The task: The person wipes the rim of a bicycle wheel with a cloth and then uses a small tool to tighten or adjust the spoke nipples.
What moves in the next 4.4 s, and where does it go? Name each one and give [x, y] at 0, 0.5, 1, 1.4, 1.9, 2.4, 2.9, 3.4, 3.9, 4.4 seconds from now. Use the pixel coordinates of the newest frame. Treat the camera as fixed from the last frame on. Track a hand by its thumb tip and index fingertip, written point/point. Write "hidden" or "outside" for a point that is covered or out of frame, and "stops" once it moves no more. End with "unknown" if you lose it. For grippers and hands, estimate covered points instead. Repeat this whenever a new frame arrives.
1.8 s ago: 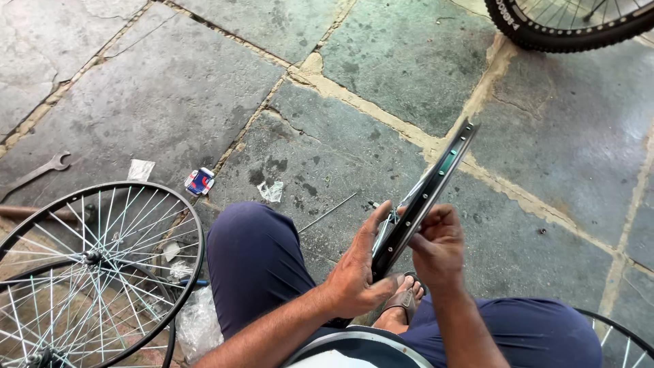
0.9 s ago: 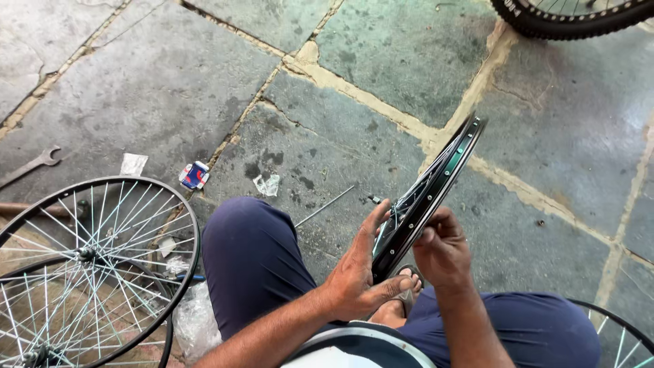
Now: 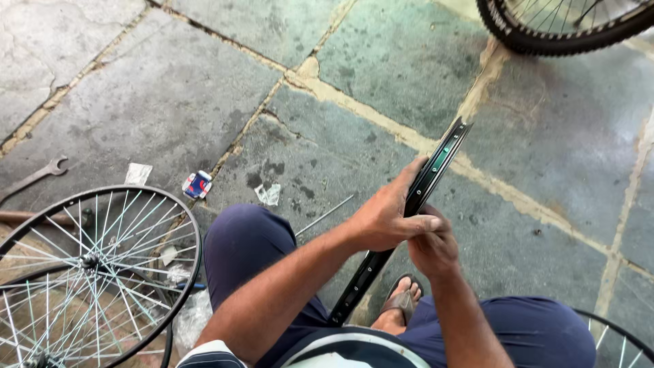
black spoked bicycle wheel with green rim sticker: [404, 219] [407, 218] [413, 212] [416, 210] [418, 212] stops
small metal spoke wrench: [421, 223] [424, 216] hidden hidden hidden [429, 239] [429, 238] [430, 238] [425, 233] [428, 240]
left hand: [435, 224]/[418, 153] [400, 269]/[393, 199] [410, 270]/[383, 194] [410, 273]/[381, 196] [412, 276]/[384, 199] stops
right hand: [427, 227]/[410, 210] [431, 218]/[420, 202] [412, 237]/[417, 227] [410, 244]/[399, 226] [413, 240]/[416, 221] [422, 216]/[439, 211] [397, 225]/[393, 210] [395, 220]/[412, 225] [426, 232]/[423, 214] [403, 228]/[417, 224]

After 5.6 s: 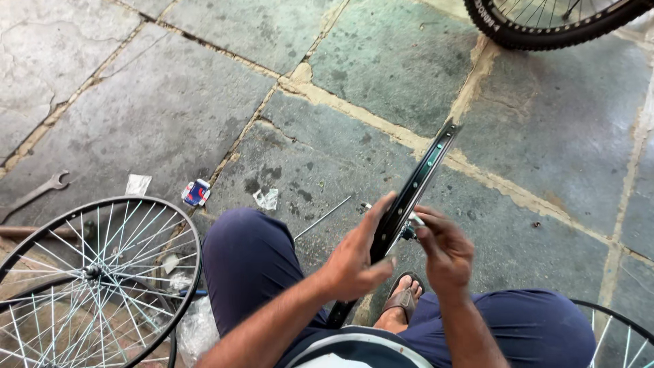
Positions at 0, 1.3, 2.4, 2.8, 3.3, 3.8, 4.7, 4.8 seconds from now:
small metal spoke wrench: [415, 220] hidden hidden [415, 237] [415, 240] [414, 233] [411, 223] [411, 222]
left hand: [392, 264]/[388, 193] [397, 278]/[366, 203] [398, 277]/[366, 205] [397, 278]/[366, 205] [398, 279]/[365, 205] [400, 282]/[366, 207] [421, 223]/[412, 152] [405, 242]/[398, 173]
right hand: [422, 236]/[420, 224] [414, 240]/[396, 219] [401, 245]/[384, 223] [385, 237]/[397, 227] [393, 244]/[395, 210] [386, 221]/[395, 204] [412, 227]/[410, 214] [421, 237]/[424, 223]

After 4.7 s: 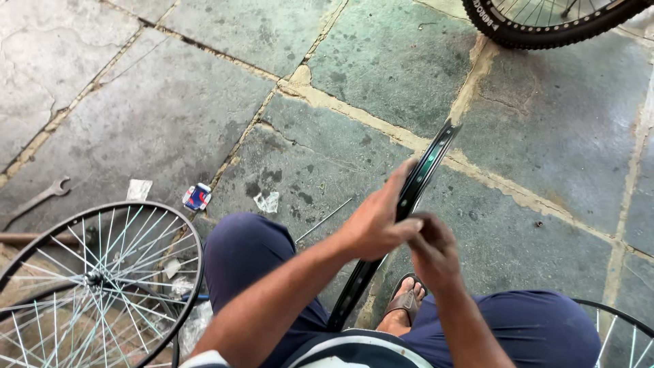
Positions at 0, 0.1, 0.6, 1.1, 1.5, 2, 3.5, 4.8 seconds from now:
black spoked bicycle wheel with green rim sticker: [396, 221] [394, 221] [399, 223] [402, 214] [394, 212] [396, 213] [409, 218] [407, 217]
small metal spoke wrench: [412, 225] [412, 224] [411, 233] hidden hidden hidden hidden [419, 244]
left hand: [421, 224]/[410, 155] [405, 243]/[397, 175] [404, 272]/[381, 201] [402, 275]/[373, 201] [395, 269]/[360, 199] [396, 272]/[367, 200] [408, 281]/[379, 207] [403, 280]/[372, 205]
right hand: [413, 229]/[411, 215] [422, 238]/[425, 224] [413, 234]/[416, 220] [399, 246]/[401, 225] [389, 245]/[374, 220] [404, 242]/[405, 229] [381, 250]/[375, 232] [394, 228]/[420, 224]

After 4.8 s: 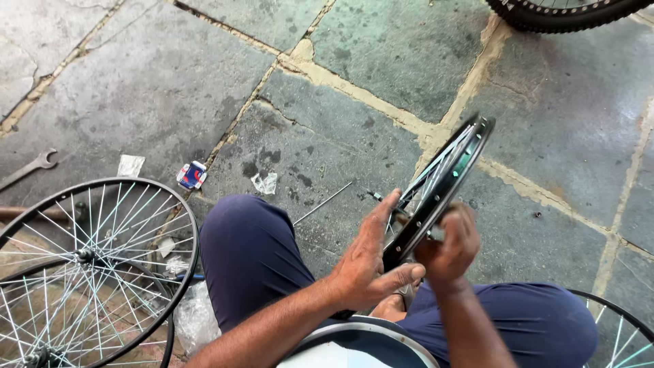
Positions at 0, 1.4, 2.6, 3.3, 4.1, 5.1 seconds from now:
left hand: [418, 273]/[387, 194] [417, 255]/[408, 185] [407, 266]/[384, 193] [410, 268]/[385, 193] stops
right hand: [406, 218]/[433, 215] [429, 217]/[420, 206] [412, 233]/[422, 213] [402, 236]/[407, 221] [406, 252]/[405, 227] [417, 243]/[415, 224]

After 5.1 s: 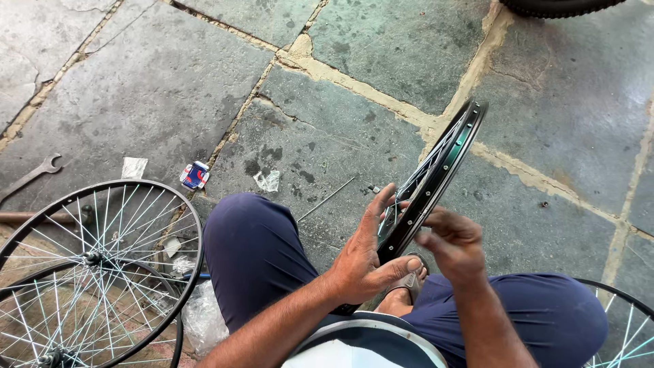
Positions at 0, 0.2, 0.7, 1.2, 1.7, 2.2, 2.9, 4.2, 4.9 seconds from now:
small metal spoke wrench: hidden hidden hidden hidden hidden [434, 196] [434, 219] [429, 218] [427, 219]
left hand: [415, 267]/[386, 189] [418, 267]/[388, 190] [417, 269]/[387, 193] [414, 264]/[384, 190] [439, 213]/[420, 136] [408, 253]/[401, 182] [419, 261]/[390, 179] [415, 258]/[382, 181] [415, 260]/[384, 184]
right hand: [421, 237]/[418, 218] [426, 238]/[406, 209] [393, 237]/[388, 210] [410, 231]/[406, 208] [429, 217]/[429, 214] [437, 200]/[428, 185] [435, 213]/[429, 195] [406, 200]/[431, 204] [412, 241]/[397, 212]

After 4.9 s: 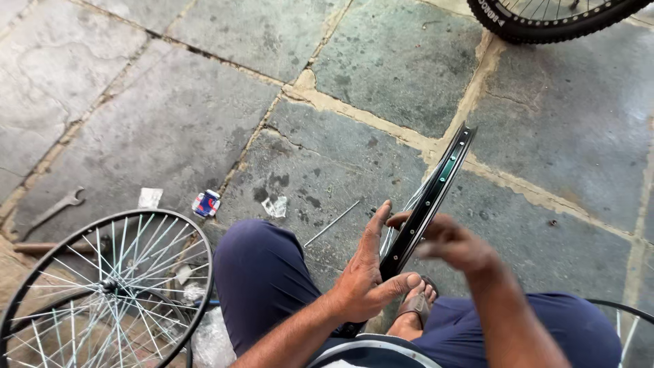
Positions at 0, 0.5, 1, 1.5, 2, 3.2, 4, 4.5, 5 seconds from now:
black spoked bicycle wheel with green rim sticker: [416, 220] [412, 218] [415, 216] [412, 218] [402, 223] [411, 226] [413, 217] [409, 210] [415, 214]
left hand: [414, 280]/[382, 208] [411, 282]/[381, 208] [412, 282]/[380, 207] [410, 280]/[378, 207] [440, 220]/[414, 152] [418, 272]/[390, 202] [416, 274]/[385, 203] stops
right hand: [412, 262]/[396, 234] [420, 254]/[423, 225] [418, 225]/[435, 210] [389, 238]/[385, 221] [436, 225]/[418, 202] [409, 235]/[402, 219] [416, 248]/[395, 231] [431, 232]/[428, 224] [410, 244]/[411, 213]

